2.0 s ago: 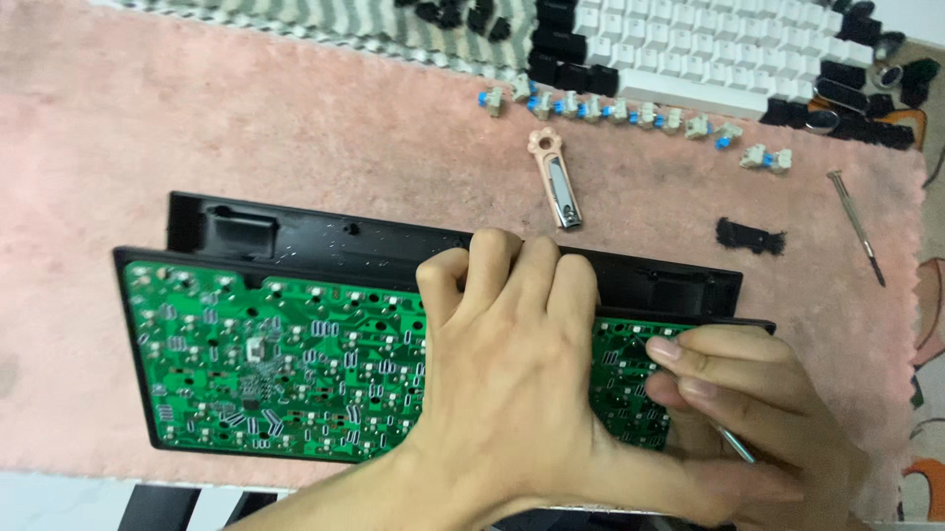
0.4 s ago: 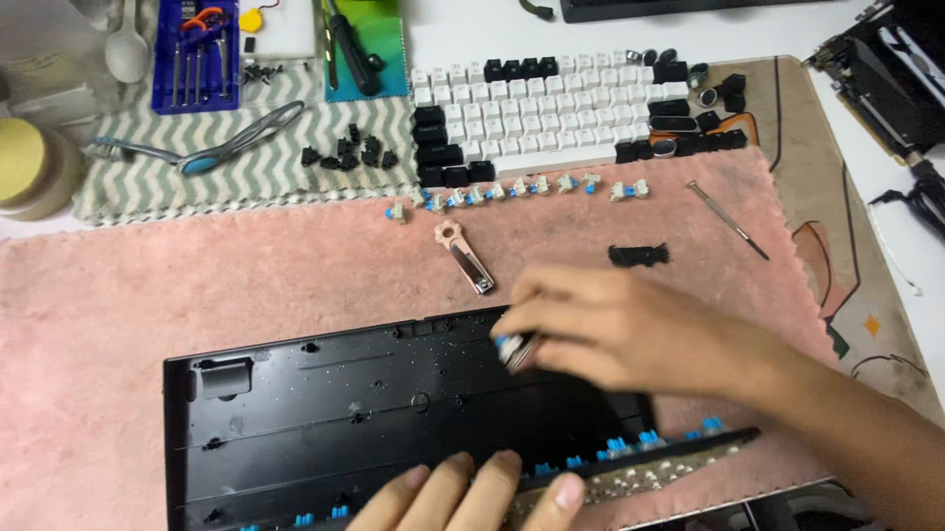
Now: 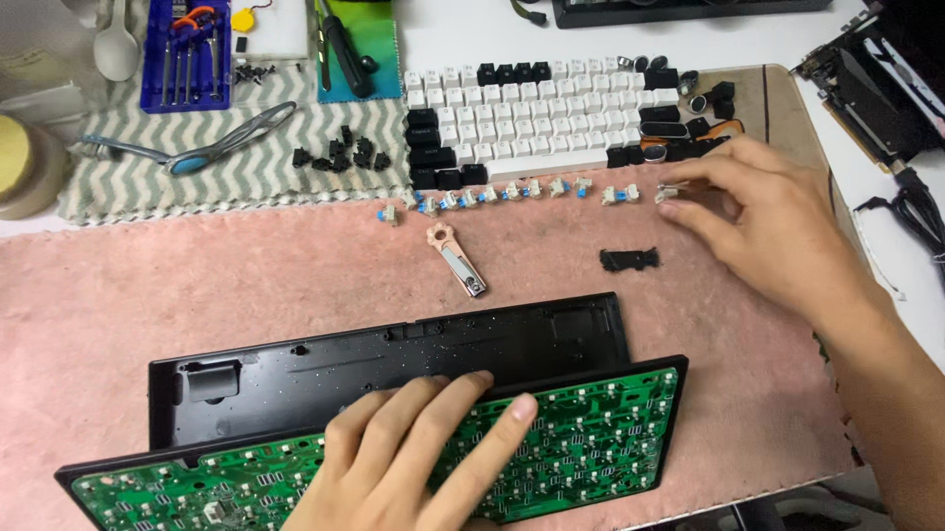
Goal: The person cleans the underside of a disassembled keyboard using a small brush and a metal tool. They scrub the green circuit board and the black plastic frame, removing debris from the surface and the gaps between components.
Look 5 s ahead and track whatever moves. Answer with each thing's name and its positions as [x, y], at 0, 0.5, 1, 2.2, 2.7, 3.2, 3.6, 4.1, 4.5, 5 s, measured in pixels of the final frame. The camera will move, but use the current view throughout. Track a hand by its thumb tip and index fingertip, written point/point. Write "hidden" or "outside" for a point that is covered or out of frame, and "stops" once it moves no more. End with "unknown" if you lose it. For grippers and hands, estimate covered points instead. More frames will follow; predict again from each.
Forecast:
green keyboard circuit board in black frame: [387, 469] [402, 453] [407, 460] [395, 439] stops
white and blue key switch: [666, 193] [642, 195] stops
small metal screwdriver: [614, 286] [728, 208] [691, 287] [638, 358] [563, 368] [549, 363] stops
left hand: [529, 520]/[527, 395] outside/[498, 382] outside/[487, 391] [513, 433]/[500, 396] [513, 427]/[519, 369] [519, 422]/[520, 356] stops
right hand: [662, 212]/[658, 176] [698, 220]/[691, 190] [675, 289]/[669, 268] [637, 376]/[643, 333] [540, 353]/[530, 346] [529, 343]/[525, 341] [531, 349]/[520, 339] [539, 356]/[522, 339] [537, 355]/[522, 337] [542, 366]/[521, 339]

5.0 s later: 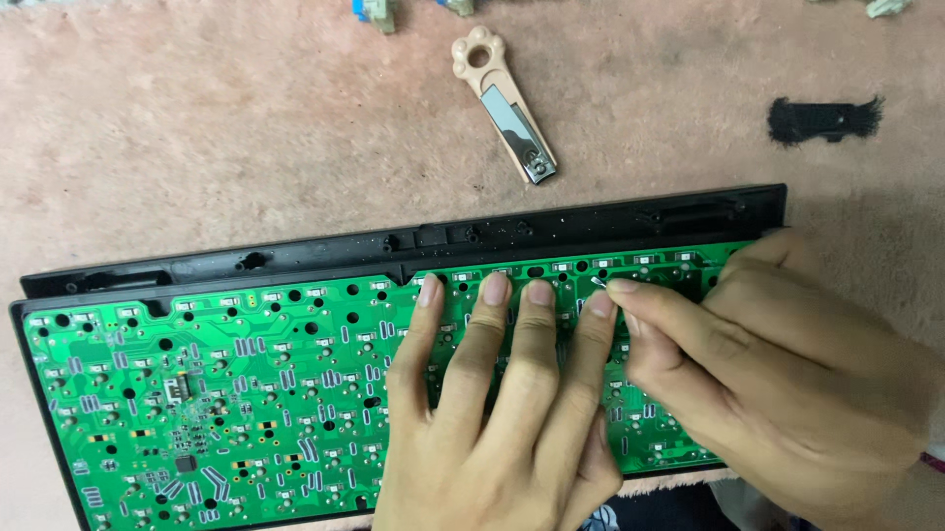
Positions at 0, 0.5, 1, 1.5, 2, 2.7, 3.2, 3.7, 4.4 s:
small metal screwdriver: [654, 317] [656, 324] [655, 324] [657, 320] [657, 322] [657, 321] [657, 325] [657, 321] [740, 355]
right hand: [635, 317]/[610, 276] [631, 299]/[614, 283] [626, 303]/[615, 276] [634, 308]/[622, 286] [641, 300]/[630, 299] [636, 319]/[616, 278] [636, 306]/[617, 287] [637, 290]/[619, 284] [685, 282]/[662, 277]

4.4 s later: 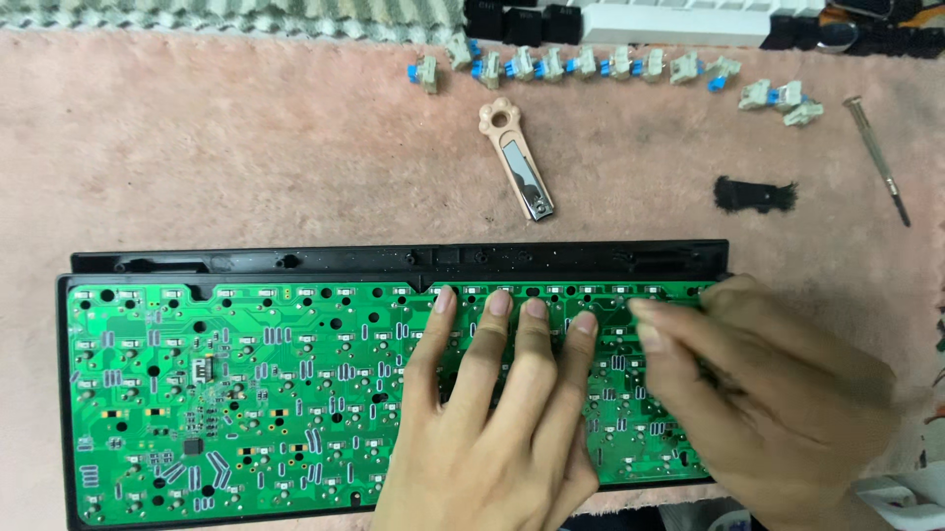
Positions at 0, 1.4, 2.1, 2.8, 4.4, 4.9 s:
small metal screwdriver: [701, 366] hidden hidden [855, 271] [840, 317] [844, 323]
small black cloth scrap: [754, 195] hidden hidden [765, 252] [744, 242] [744, 242]
left hand: [580, 415]/[590, 317] outside/[512, 387] outside/[512, 386] outside/[521, 404] unknown
right hand: [658, 306]/[640, 301] [684, 282]/[613, 297] [707, 295]/[630, 289] [791, 272]/[803, 232] [857, 313]/[876, 281] [859, 295]/[880, 257]

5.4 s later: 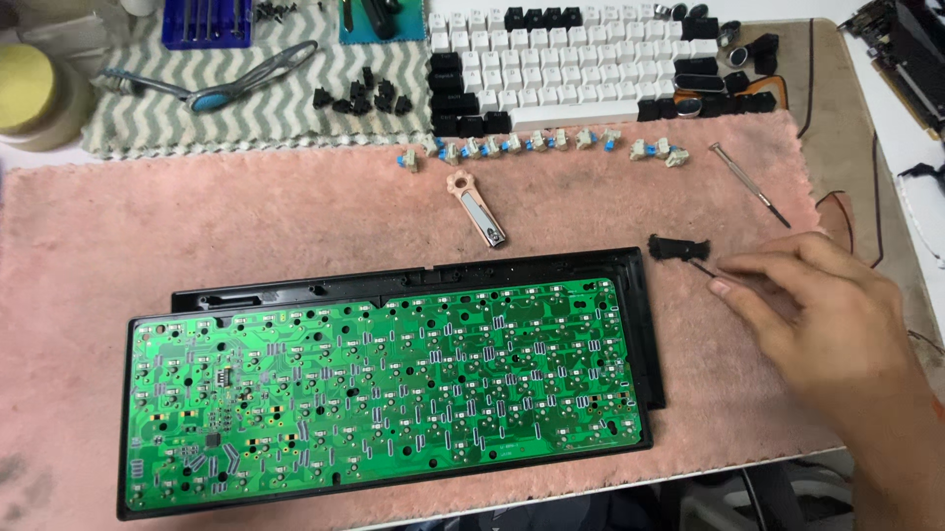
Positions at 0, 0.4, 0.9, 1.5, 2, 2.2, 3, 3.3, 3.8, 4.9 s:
small metal screwdriver: [734, 282] [731, 290] [687, 353] [573, 338] [566, 334] [604, 352] hidden hidden hidden [659, 315]
pink paw-shaped nail clipper: [477, 209] [477, 209] [477, 209] [477, 209] [477, 209] [477, 209] [468, 208] [486, 196] [618, 253] [562, 272]
left hand: [223, 453]/[216, 424] [438, 429]/[431, 387] [531, 396]/[526, 324] [519, 357]/[532, 301] [512, 346]/[529, 296] [509, 346]/[527, 296] [480, 432]/[490, 351] [450, 434]/[431, 424] [443, 483]/[445, 351] [437, 516]/[434, 354]
right hand: [722, 286]/[727, 267] [720, 294]/[728, 279] [672, 347]/[669, 321] [566, 335]/[554, 305] [557, 323]/[546, 303] [579, 326]/[572, 297] [467, 235]/[472, 205] [494, 224]/[501, 219] [574, 303]/[576, 214] [567, 309]/[507, 235]

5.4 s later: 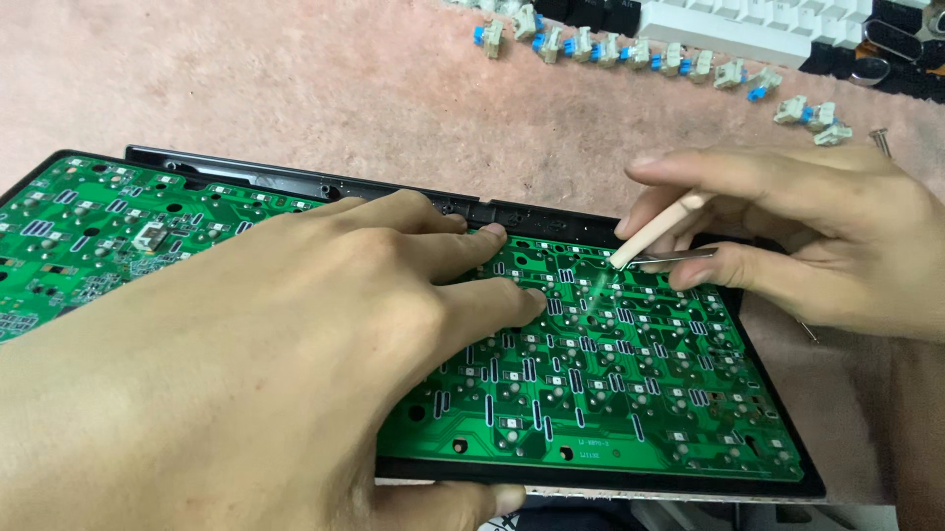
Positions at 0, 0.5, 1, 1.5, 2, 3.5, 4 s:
left hand: [521, 522]/[533, 307] [513, 510]/[528, 302] [542, 516]/[556, 303] [528, 510]/[548, 296] [522, 516]/[543, 302] [519, 522]/[551, 303] [512, 521]/[550, 305]
right hand: [681, 275]/[644, 169] [652, 257]/[636, 207] [661, 248]/[663, 226] [666, 267]/[628, 172] [677, 258]/[628, 165] [671, 249]/[644, 229] [666, 261]/[628, 203]

